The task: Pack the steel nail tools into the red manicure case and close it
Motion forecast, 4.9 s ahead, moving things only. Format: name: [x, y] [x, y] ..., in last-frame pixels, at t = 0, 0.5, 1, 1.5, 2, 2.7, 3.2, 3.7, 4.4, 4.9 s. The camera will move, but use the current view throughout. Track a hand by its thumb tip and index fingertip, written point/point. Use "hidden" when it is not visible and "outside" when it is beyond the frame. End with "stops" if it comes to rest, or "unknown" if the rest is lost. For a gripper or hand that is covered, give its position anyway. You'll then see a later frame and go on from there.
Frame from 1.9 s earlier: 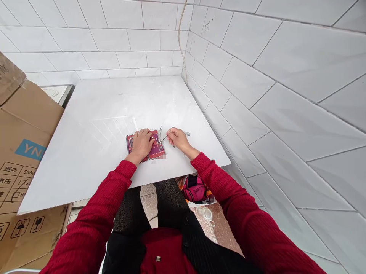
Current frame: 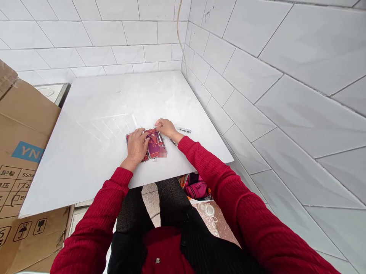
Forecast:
small steel nail clipper: [173, 142] [173, 142] [173, 142] [173, 141] [172, 142] [171, 143] [168, 137] [153, 129] [151, 131] [151, 132]
left hand: [148, 138]/[152, 135] [149, 139]/[153, 137] [147, 139]/[152, 136] [142, 152]/[145, 150] [140, 159]/[144, 154] stops
right hand: [157, 129]/[154, 128] [155, 128]/[154, 132] [165, 126]/[163, 126] [175, 141]/[177, 142] [175, 144]/[176, 147] [175, 147]/[176, 150] [172, 140]/[171, 137] [158, 130]/[156, 129] [155, 132]/[152, 131] [153, 131]/[150, 134]

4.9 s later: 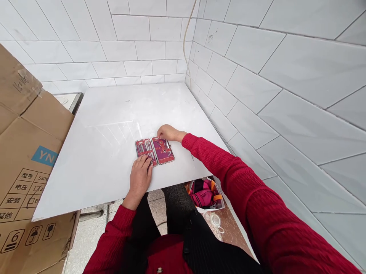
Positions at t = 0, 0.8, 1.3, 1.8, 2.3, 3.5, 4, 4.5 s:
large steel nail clipper: [194, 138] [194, 138] [192, 137] [191, 137] [188, 139] [157, 150] stops
left hand: [151, 165]/[153, 159] [151, 164]/[152, 156] [146, 167]/[146, 160] [146, 169]/[146, 161] stops
right hand: [161, 137]/[159, 141] [194, 149]/[194, 148] [197, 145]/[192, 142] [193, 137]/[192, 139] [191, 141]/[190, 140] [159, 153]/[161, 152] [157, 146]/[158, 148] [185, 148]/[184, 147]

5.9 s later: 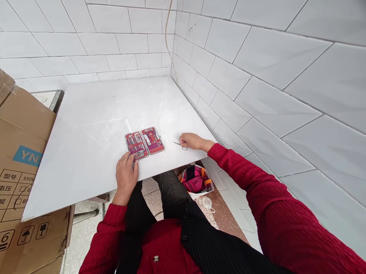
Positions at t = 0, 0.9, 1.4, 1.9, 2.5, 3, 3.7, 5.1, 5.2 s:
small steel scissors: [181, 145] [165, 147] [160, 152] stops
right hand: [184, 145]/[183, 147] [166, 147]/[167, 147] [153, 153]/[156, 147] [153, 151]/[156, 146] [156, 151]/[157, 147] [156, 156]/[155, 154] [157, 154]/[157, 152] stops

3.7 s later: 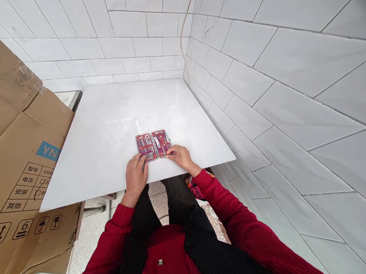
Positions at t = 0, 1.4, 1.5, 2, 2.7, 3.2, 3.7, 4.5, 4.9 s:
right hand: [166, 157]/[166, 155] [168, 156]/[165, 153] [167, 156]/[165, 153] [167, 157]/[165, 154] [167, 157]/[166, 154] [168, 157]/[166, 155] [168, 156]/[166, 153] [172, 154]/[168, 147] [169, 153]/[169, 151]

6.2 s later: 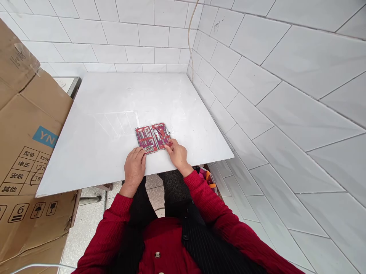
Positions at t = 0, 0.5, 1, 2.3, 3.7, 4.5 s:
bunch of steel nail clippers: [149, 149] [149, 149] [149, 149] [148, 151] [155, 149] [124, 148]
right hand: [166, 146]/[167, 142] [168, 147]/[165, 146] [168, 148]/[165, 146] [154, 150]/[151, 147] [160, 151]/[157, 149] [134, 144]/[131, 140]

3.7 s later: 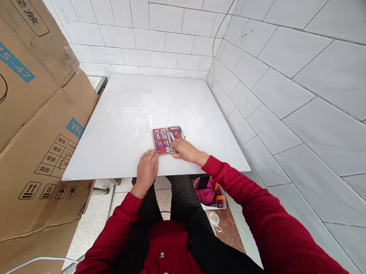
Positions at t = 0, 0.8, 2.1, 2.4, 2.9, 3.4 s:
bunch of steel nail clippers: [170, 150] [142, 145] stops
right hand: [175, 153]/[172, 150] [151, 143]/[148, 139] [162, 135]/[157, 138] [160, 134]/[160, 138] [158, 133]/[160, 133] [156, 136]/[154, 133]

